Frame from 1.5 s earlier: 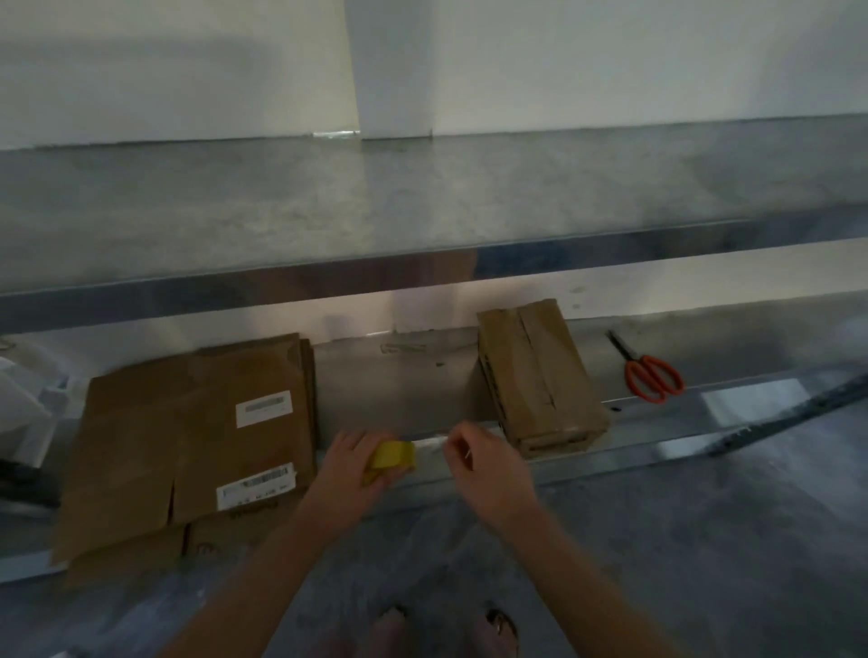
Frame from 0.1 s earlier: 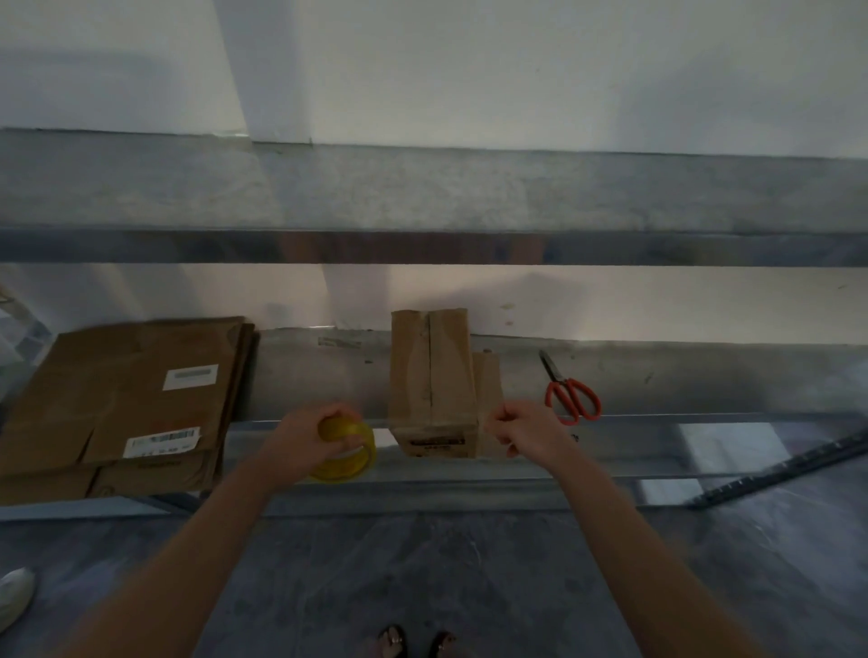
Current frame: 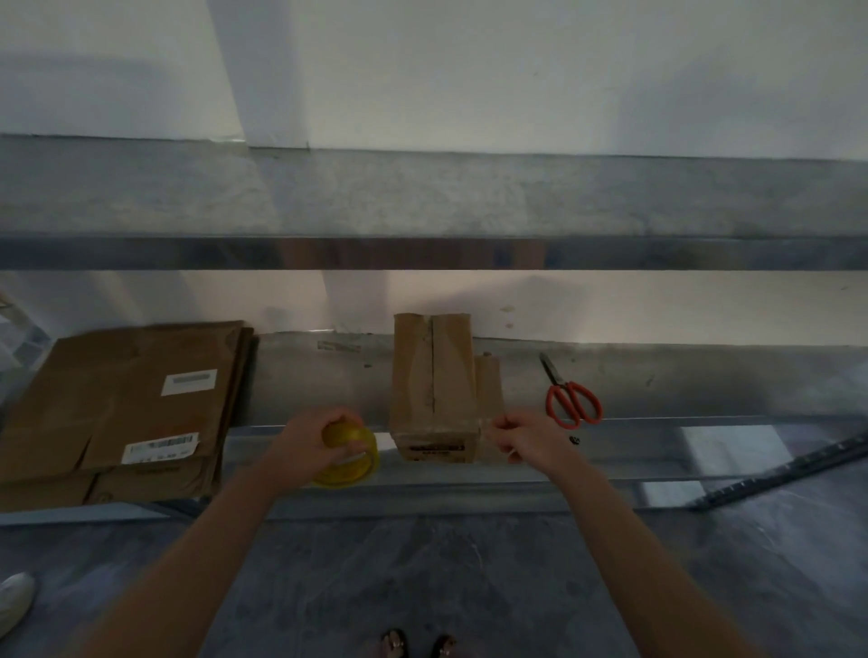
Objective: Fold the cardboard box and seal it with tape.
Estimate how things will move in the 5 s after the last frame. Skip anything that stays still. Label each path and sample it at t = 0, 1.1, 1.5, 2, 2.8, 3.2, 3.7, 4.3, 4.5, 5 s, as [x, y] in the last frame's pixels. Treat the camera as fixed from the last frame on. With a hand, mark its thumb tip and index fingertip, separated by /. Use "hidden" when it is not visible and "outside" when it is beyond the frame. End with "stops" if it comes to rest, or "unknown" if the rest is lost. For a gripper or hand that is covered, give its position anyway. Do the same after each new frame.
yellow roll of clear tape: [345, 453] [375, 443] [355, 420] [344, 428] [326, 414] [335, 417] [335, 425] [297, 442] [284, 457] [287, 453]
red-handled scissors: [567, 395] [567, 395] [567, 395] [567, 395] [567, 395] [567, 395] [560, 394] [513, 450] [420, 508] [363, 531]
left hand: [367, 446]/[365, 424] [401, 436]/[406, 397] [376, 419]/[376, 397] [363, 426]/[361, 408] [343, 401]/[346, 398] [352, 395]/[355, 397] [351, 398]/[353, 399] [324, 419]/[325, 423] stops
right hand: [487, 428]/[492, 437] [457, 429]/[468, 389] [448, 422]/[457, 382] [443, 424]/[451, 386] [444, 428]/[464, 381] [558, 404]/[562, 385] [575, 400]/[581, 404] [504, 471]/[525, 471] [399, 526]/[417, 527] [340, 531]/[346, 542]

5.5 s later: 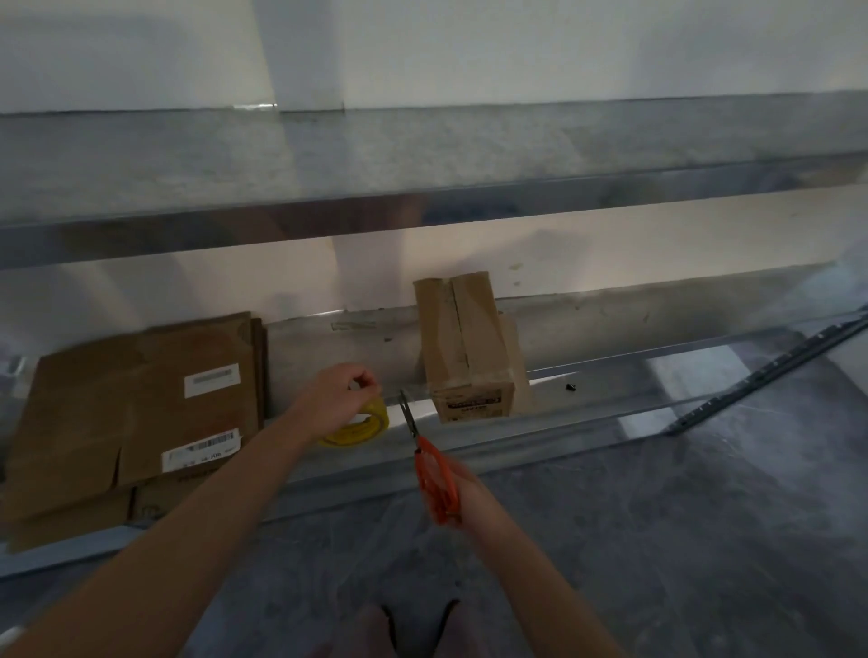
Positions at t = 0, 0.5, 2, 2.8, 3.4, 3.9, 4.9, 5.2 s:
yellow roll of clear tape: [354, 419] [355, 415] [355, 414] [335, 398] [309, 389] [289, 374] [301, 380] [301, 380]
red-handled scissors: [430, 465] [424, 466] [566, 349] [559, 335] stops
left hand: [380, 385]/[380, 387] [380, 387]/[381, 390] [367, 378]/[367, 383] [350, 369]/[352, 372] [319, 396]/[325, 380] [313, 391]/[317, 366] [371, 424]/[366, 385] [432, 417]/[415, 381]
right hand: [418, 456]/[419, 477] [428, 471]/[423, 477] [571, 356]/[593, 350] [518, 330]/[517, 307] [339, 377]/[343, 380] [347, 388]/[349, 394] [393, 431]/[389, 392] [480, 404]/[480, 365]

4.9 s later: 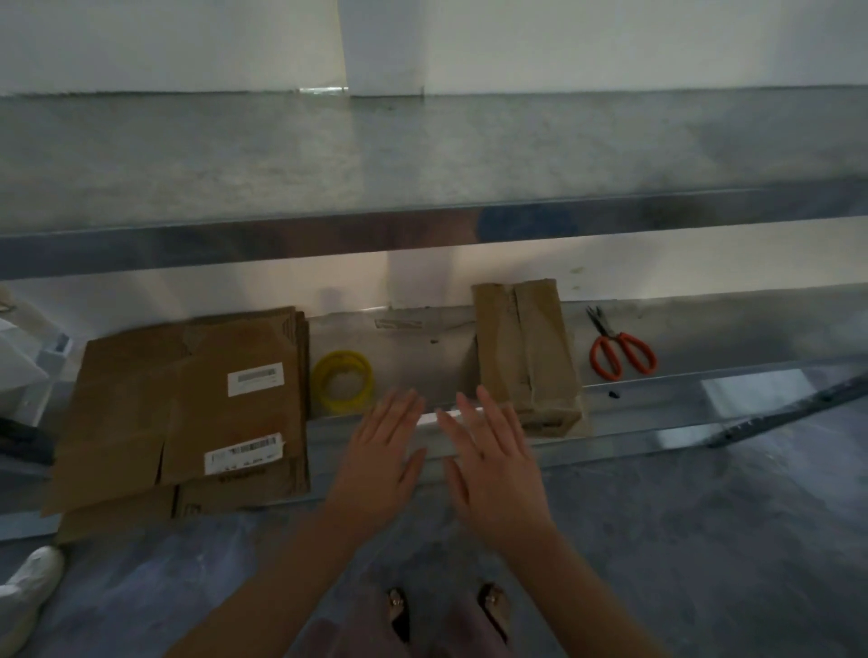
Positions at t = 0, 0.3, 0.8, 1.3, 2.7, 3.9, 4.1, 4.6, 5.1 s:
left hand: [424, 443]/[418, 398] [493, 443]/[473, 400] [515, 421]/[486, 399] [491, 407]/[507, 390] [498, 411]/[498, 387] [525, 415]/[532, 371] [521, 403]/[531, 366] [542, 391]/[512, 304] [506, 354]/[495, 286]
right hand: [448, 455]/[445, 411] [543, 430]/[544, 385] [571, 420]/[566, 382] [574, 425]/[569, 381] [569, 419]/[567, 375] [591, 411]/[579, 375] [587, 403]/[580, 368] [572, 421]/[616, 386] [574, 405]/[617, 398]

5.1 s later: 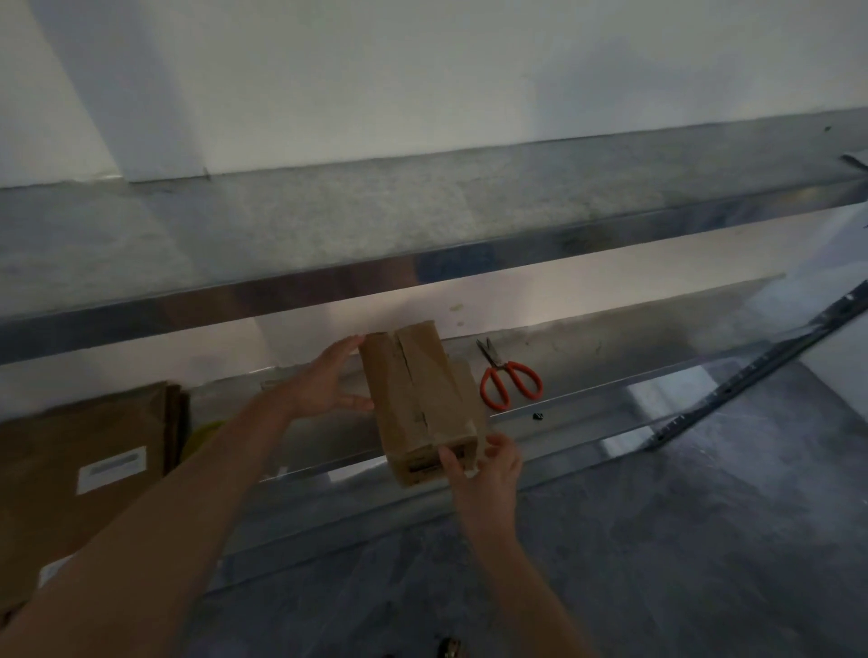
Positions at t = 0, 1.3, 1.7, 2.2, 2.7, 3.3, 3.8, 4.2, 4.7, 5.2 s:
small brown cardboard box: [420, 400] [404, 417] [387, 446] [364, 412] [380, 391] stops
yellow roll of clear tape: [205, 441] [205, 441] [205, 441] [205, 441] [205, 441] [205, 441] [213, 458] [216, 500] [281, 467] [297, 455]
left hand: [374, 405]/[363, 338] [363, 468]/[337, 402] [375, 517]/[333, 447] [358, 463]/[323, 412] [366, 439]/[341, 379] [210, 511]/[210, 458] [205, 492]/[214, 478] [217, 515]/[229, 479] [300, 466]/[295, 431] [312, 437]/[309, 411]
right hand: [439, 450]/[485, 435] [414, 449]/[461, 412] [401, 485]/[425, 425] [376, 466]/[395, 402] [407, 428]/[427, 374] [271, 491]/[281, 444] [280, 466]/[282, 467] [283, 473]/[290, 471] [400, 414]/[417, 402] [448, 400]/[470, 383]

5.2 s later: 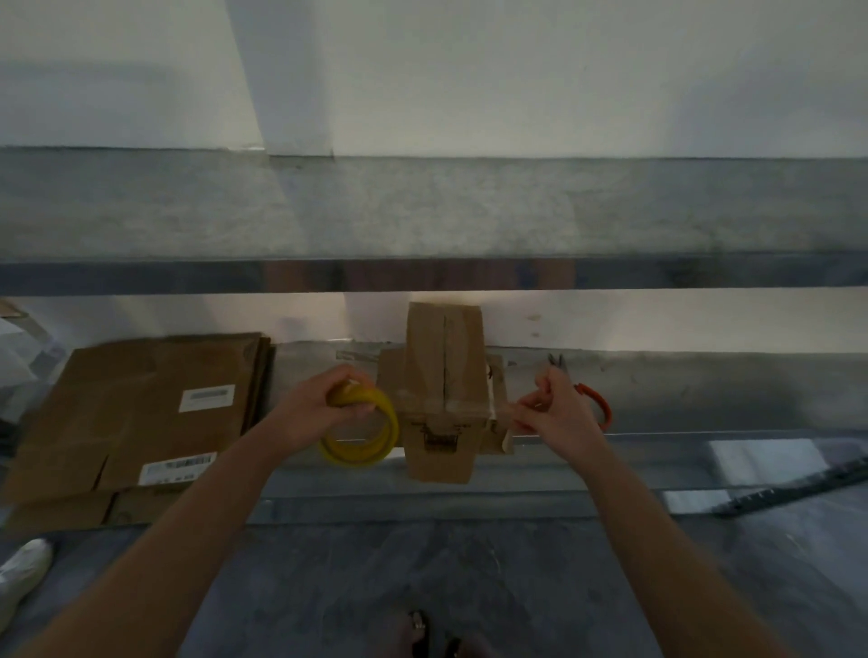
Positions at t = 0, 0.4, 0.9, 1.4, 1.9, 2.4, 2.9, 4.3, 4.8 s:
small brown cardboard box: [445, 384] [445, 384] [445, 384] [445, 384] [427, 380] stops
yellow roll of clear tape: [358, 425] [348, 417] [357, 427] [355, 434] [338, 423] [318, 408] [327, 424] [323, 434] [330, 438]
left hand: [375, 412]/[376, 387] [366, 417]/[372, 393] [376, 422]/[380, 401] [374, 430]/[374, 404] [358, 421]/[362, 394] [342, 395]/[346, 373] [347, 413]/[348, 396] [357, 415]/[354, 404] [364, 415]/[363, 406]
right hand: [509, 408]/[536, 397] [501, 413]/[529, 398] [493, 421]/[506, 419] [480, 415]/[481, 407] [472, 396]/[458, 410] [448, 389]/[464, 357] [452, 393]/[467, 365] [563, 414]/[573, 392] [576, 408]/[593, 414]

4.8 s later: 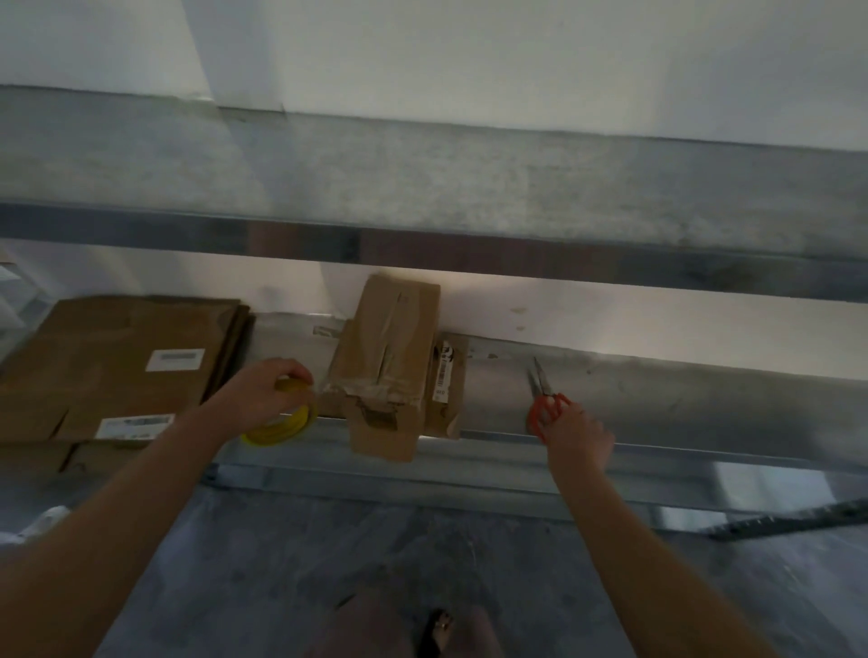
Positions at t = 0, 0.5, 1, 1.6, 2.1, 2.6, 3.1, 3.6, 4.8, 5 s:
small brown cardboard box: [389, 361] [389, 361] [389, 361] [389, 361] [389, 361] [389, 361] [389, 361] [389, 361] [380, 354] [367, 352]
yellow roll of clear tape: [278, 412] [250, 400] [235, 392] [241, 390] [243, 386] [238, 387] [259, 384] [248, 397] [225, 384] [231, 371]
red-handled scissors: [547, 404] [446, 470] [292, 492] [301, 462] [303, 456] [346, 505] [526, 429] [525, 404] [491, 404] [491, 404]
left hand: [315, 393]/[316, 383] [290, 367]/[297, 371] [271, 365]/[278, 369] [280, 359]/[286, 362] [283, 365]/[289, 368] [279, 364]/[285, 367] [290, 351]/[293, 355] [280, 364]/[284, 366] [256, 362]/[263, 363] [255, 355]/[261, 357]
right hand: [550, 409]/[569, 418] [434, 495]/[454, 488] [264, 487]/[289, 500] [288, 463]/[280, 465] [297, 458]/[291, 464] [321, 507]/[355, 497] [518, 443]/[544, 441] [522, 418]/[540, 404] [344, 386]/[367, 365] [320, 388]/[355, 357]

